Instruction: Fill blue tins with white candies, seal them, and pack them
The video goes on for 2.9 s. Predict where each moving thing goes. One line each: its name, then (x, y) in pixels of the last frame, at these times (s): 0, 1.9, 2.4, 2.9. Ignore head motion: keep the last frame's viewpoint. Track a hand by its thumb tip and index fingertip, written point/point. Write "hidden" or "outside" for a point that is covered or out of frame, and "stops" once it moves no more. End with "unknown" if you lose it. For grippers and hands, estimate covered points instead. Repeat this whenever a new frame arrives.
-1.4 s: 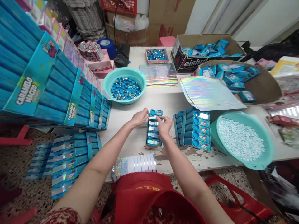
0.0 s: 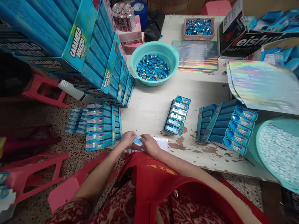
single display tray of blue candy boxes: (178, 115) (173, 123) (74, 155) (71, 142)
left hand: (135, 136)/(136, 138) (171, 110)/(173, 106) (40, 144)/(77, 134) (23, 115)/(62, 110)
right hand: (141, 144)/(139, 140) (182, 113)/(172, 112) (71, 144)/(90, 116) (111, 102)/(116, 97)

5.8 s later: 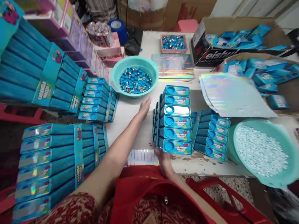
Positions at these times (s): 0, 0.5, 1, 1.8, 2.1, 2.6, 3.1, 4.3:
holographic sticker sheet: (141, 157) (133, 164) (145, 165) (148, 163) (147, 164) (148, 179) (148, 179) (141, 174)
holographic sticker strip: hidden hidden hidden (130, 165) (132, 160) (149, 172) (175, 151) (175, 150)
left hand: (149, 105)/(149, 109) (121, 164)/(122, 163) (129, 160)/(131, 160) (131, 157)/(132, 157) (132, 154)/(133, 154) (147, 171)/(148, 171) (169, 152)/(163, 147) (129, 164)/(130, 161)
right hand: (160, 149)/(154, 146) (135, 160)/(134, 155) (146, 156)/(145, 156) (137, 165)/(134, 159) (136, 162)/(136, 160) (155, 175)/(153, 176) (181, 149)/(180, 149) (152, 167)/(150, 164)

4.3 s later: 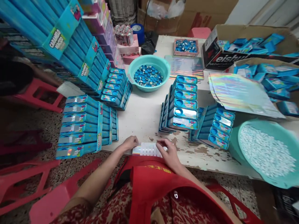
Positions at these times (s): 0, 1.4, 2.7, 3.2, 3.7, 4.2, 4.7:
holographic sticker strip: hidden hidden hidden (136, 147) (135, 143) (141, 142) (180, 99)
left hand: (137, 146)/(138, 143) (157, 132)/(158, 133) (139, 143)/(137, 141) (137, 143)/(135, 142) (135, 141)/(134, 139) (140, 139)/(141, 141) (174, 98)/(176, 96)
right hand: (159, 144)/(158, 142) (167, 133)/(167, 134) (150, 142)/(147, 142) (139, 145)/(136, 141) (137, 145)/(135, 144) (143, 140)/(144, 142) (189, 100)/(189, 104)

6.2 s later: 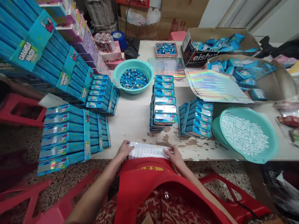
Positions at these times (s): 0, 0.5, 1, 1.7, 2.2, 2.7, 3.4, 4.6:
holographic sticker sheet: (148, 151) (151, 155) (150, 163) (143, 151) (146, 150) (144, 151) stops
left hand: (135, 145)/(130, 144) (135, 156)/(130, 142) (136, 168)/(129, 158) (155, 150)/(156, 147) (156, 146)/(153, 149) (138, 143)/(134, 147) (128, 143)/(129, 145) (131, 143)/(132, 144)
right hand: (164, 148)/(169, 147) (175, 166)/(171, 160) (169, 157)/(169, 155) (160, 148)/(161, 146) (161, 147)/(161, 148) (160, 143)/(160, 145) (158, 141)/(159, 144) (134, 142)/(135, 143)

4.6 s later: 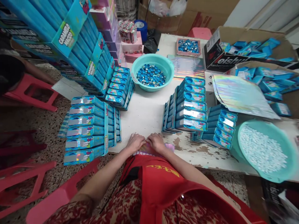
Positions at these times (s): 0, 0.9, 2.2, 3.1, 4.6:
holographic sticker sheet: (152, 149) (154, 147) (175, 146) (175, 146) (158, 147)
holographic sticker strip: hidden hidden (204, 136) (197, 93) (197, 94)
left hand: (144, 141)/(143, 141) (170, 141)/(168, 144) (194, 133)/(191, 138) (183, 93)/(177, 90) (167, 142)/(166, 144)
right hand: (146, 140)/(147, 141) (174, 143)/(171, 142) (214, 138)/(213, 143) (198, 91)/(206, 90) (170, 147)/(168, 144)

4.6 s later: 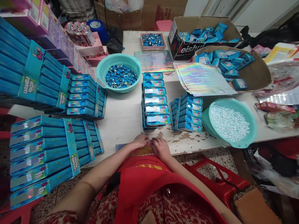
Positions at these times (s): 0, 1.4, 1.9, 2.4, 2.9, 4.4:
holographic sticker strip: hidden (156, 131) (147, 82) (149, 84) (154, 84) (154, 84)
left hand: (149, 140)/(149, 143) (153, 131)/(155, 135) (142, 79)/(142, 78) (142, 89)/(144, 85) (146, 144)/(143, 144) (142, 138)/(143, 141)
right hand: (152, 145)/(150, 142) (162, 129)/(163, 133) (153, 79)/(155, 81) (154, 81)/(164, 74) (159, 137)/(160, 137) (152, 145)/(152, 148)

